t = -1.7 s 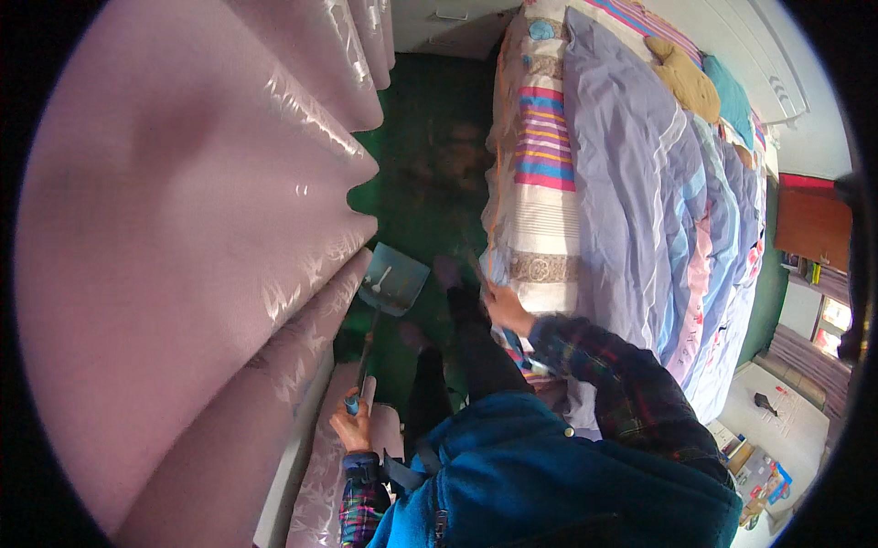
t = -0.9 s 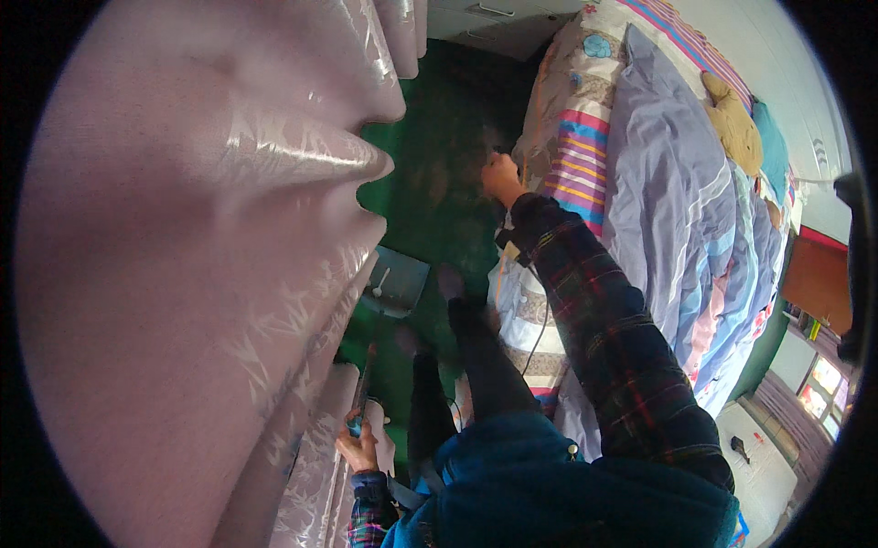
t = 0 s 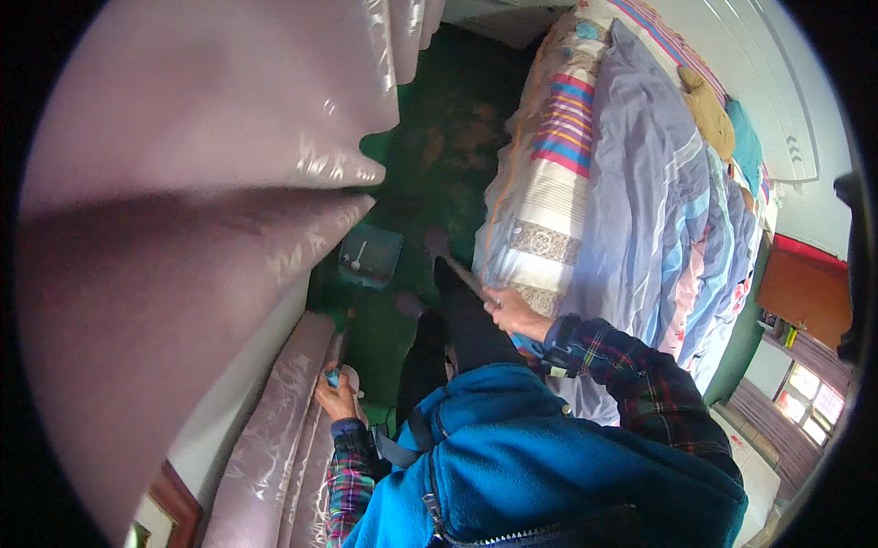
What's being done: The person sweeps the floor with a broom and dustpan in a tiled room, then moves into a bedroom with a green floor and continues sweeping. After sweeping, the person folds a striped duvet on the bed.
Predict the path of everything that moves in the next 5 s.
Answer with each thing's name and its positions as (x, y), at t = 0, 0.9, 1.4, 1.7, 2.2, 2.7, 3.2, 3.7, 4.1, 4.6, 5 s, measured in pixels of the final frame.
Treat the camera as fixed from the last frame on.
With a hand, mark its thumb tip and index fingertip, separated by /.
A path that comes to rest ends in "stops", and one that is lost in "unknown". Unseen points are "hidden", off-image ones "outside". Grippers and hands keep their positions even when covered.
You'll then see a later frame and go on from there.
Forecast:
blue long-handled dustpan: (369, 259) (342, 315) (338, 356) (348, 385) (347, 401) (354, 391) (373, 392) (387, 392) (434, 383) (465, 335) (448, 347)
broom with blue-grey grip: (454, 266) (419, 293) (394, 247) (371, 302) (358, 347) (321, 327) (354, 335) (351, 347) (352, 349) (396, 308) (373, 351)
left hand: (342, 374)/(337, 364) (360, 410)/(354, 404) (388, 440)/(382, 435) (413, 456)/(406, 450) (413, 437)/(405, 436) (412, 405)/(407, 406) (425, 384)/(423, 387) (441, 366)/(440, 369) (511, 343)/(508, 346) (538, 280)/(536, 286) (515, 289)/(514, 295)
right hand: (487, 302)/(483, 289) (463, 322)/(461, 303) (433, 270)/(430, 271) (405, 316)/(403, 312) (382, 344)/(383, 339) (347, 312)/(350, 312) (358, 317)/(362, 315) (342, 326)/(345, 322) (331, 331)/(332, 323) (356, 300)/(356, 291) (344, 349)/(346, 343)

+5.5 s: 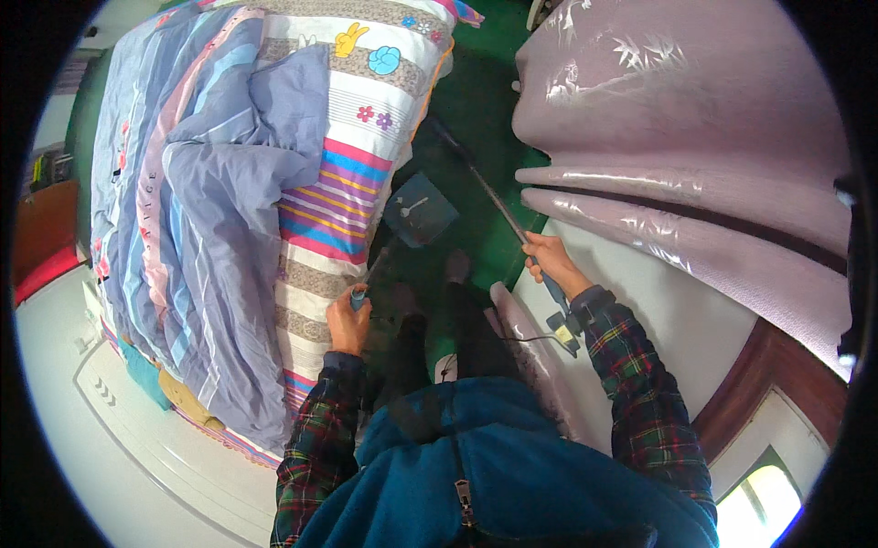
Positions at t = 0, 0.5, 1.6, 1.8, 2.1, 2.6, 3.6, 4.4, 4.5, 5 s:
blue long-handled dustpan: (417, 212) (431, 185) (440, 128) (452, 111) (480, 65) outside outside outside outside outside
broom with blue-grey grip: (494, 199) (508, 198) (494, 172) (509, 144) (531, 72) (533, 33) outside outside outside outside
left hand: (366, 301)/(363, 290) (389, 266)/(384, 258) (399, 205)/(393, 196) (404, 195)/(399, 185) (427, 154)/(425, 143) (447, 76)/(442, 63) outside outside outside outside
right hand: (526, 247)/(524, 243) (512, 228)/(512, 237) (508, 205)/(506, 207) (523, 192)/(521, 192) (537, 121)/(535, 119) (539, 61)/(542, 61) (535, 9)/(535, 9) outside outside outside

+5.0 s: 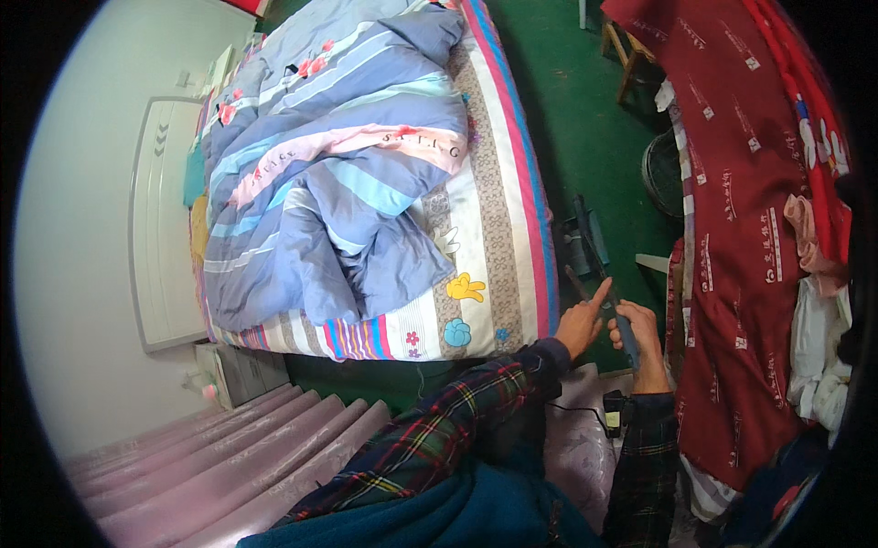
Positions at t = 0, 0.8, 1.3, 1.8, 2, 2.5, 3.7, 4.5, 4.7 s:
blue long-handled dustpan: (580, 252) (578, 246) (567, 254) (553, 271) (533, 302) stops
broom with blue-grey grip: (599, 270) (582, 264) (569, 284) (567, 285) stops
left hand: (598, 321)/(604, 278) (600, 304)/(607, 274) (579, 315)/(582, 271) (557, 321)/(558, 281) (495, 315)/(498, 286) (286, 275)/(274, 249) (202, 246)/(195, 232) (313, 302)/(301, 275) (341, 269)/(326, 233)
right hand: (621, 304)/(620, 299) (619, 286)/(610, 286) (605, 284)/(596, 284) (610, 290)/(603, 285) (611, 317)/(601, 315) (441, 270)/(461, 259) (338, 72)/(349, 60) (379, 238)/(392, 222) (363, 240)/(366, 226)

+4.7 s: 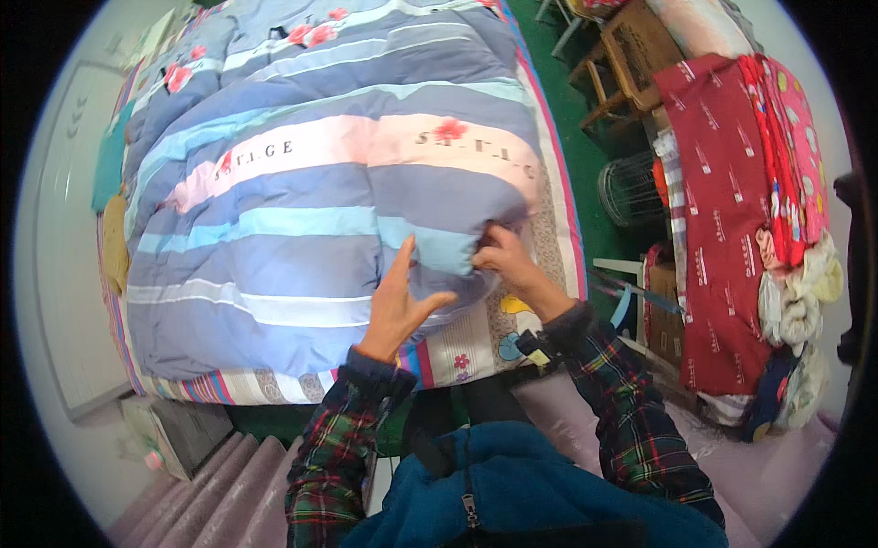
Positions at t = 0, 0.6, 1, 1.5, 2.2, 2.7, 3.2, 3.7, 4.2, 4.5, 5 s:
striped lavender duvet: (336, 178) (335, 167) (310, 177) (320, 196) (337, 198) (336, 201) (340, 194) (328, 112) (340, 187) stops
left hand: (436, 293)/(410, 248) (414, 246)/(403, 233) (445, 256)/(427, 254) (353, 299)/(359, 300) (264, 282)/(259, 234) (295, 271)/(298, 246) (204, 243)/(205, 230) (119, 200)/(113, 177) (235, 319)/(233, 313) (232, 307)/(229, 317) (202, 261)/(205, 256)
right hand: (476, 257)/(467, 240) (481, 205)/(482, 184) (470, 198)/(461, 180) (482, 217)/(476, 204) (623, 217)/(612, 210) (561, 307)/(563, 269) (626, 184)/(634, 174) (633, 62)/(642, 55) (560, 300)/(559, 299) (522, 289)/(519, 286) (542, 212)/(539, 206)

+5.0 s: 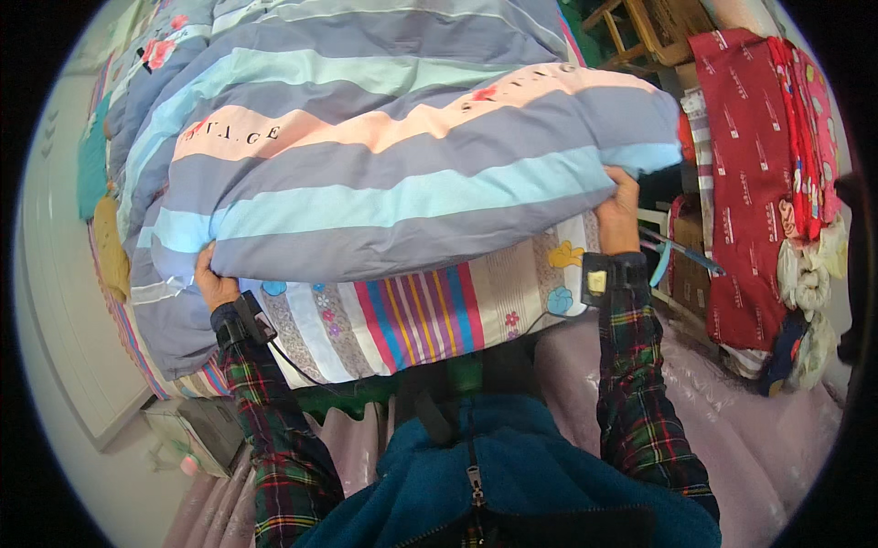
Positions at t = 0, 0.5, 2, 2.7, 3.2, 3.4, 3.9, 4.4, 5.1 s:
striped lavender duvet: (384, 144) (340, 153) (141, 301) (171, 224) (206, 212) (205, 213) (153, 238) (143, 247) (145, 214)
left hand: (218, 249)/(220, 242) (291, 277)/(289, 269) (148, 396)/(149, 388) (134, 298)/(135, 293) (158, 260)/(162, 264) (158, 264)/(164, 263) (110, 274)/(112, 279) (69, 264)/(76, 266) (56, 276)/(62, 285)
right hand: (602, 171)/(597, 164) (571, 242)/(570, 239) (216, 281)/(211, 256) (188, 247)/(188, 203) (214, 248)/(206, 212) (218, 243)/(213, 227) (193, 240)/(185, 226) (201, 367)/(202, 351) (209, 256)/(213, 251)

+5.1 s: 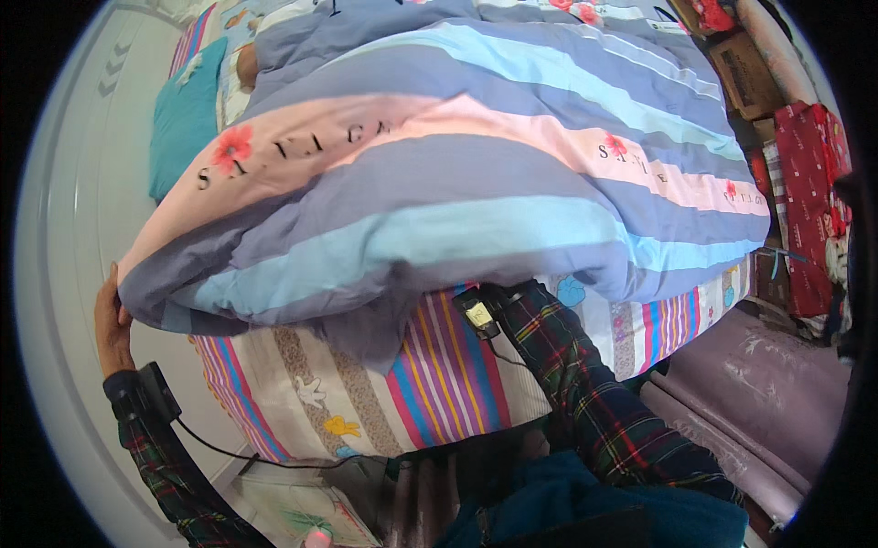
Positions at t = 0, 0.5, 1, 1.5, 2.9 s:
striped lavender duvet: (466, 171) (448, 176) (420, 187) (415, 178) (532, 183)
left hand: (112, 265)/(124, 284) (178, 311)/(185, 307) (373, 318)/(369, 303) (375, 306)/(356, 284) (330, 352)/(335, 347)
right hand: (491, 261)/(476, 257) (464, 288)/(464, 276) (369, 313)/(373, 293) (427, 298)/(411, 278) (618, 283)/(626, 271)

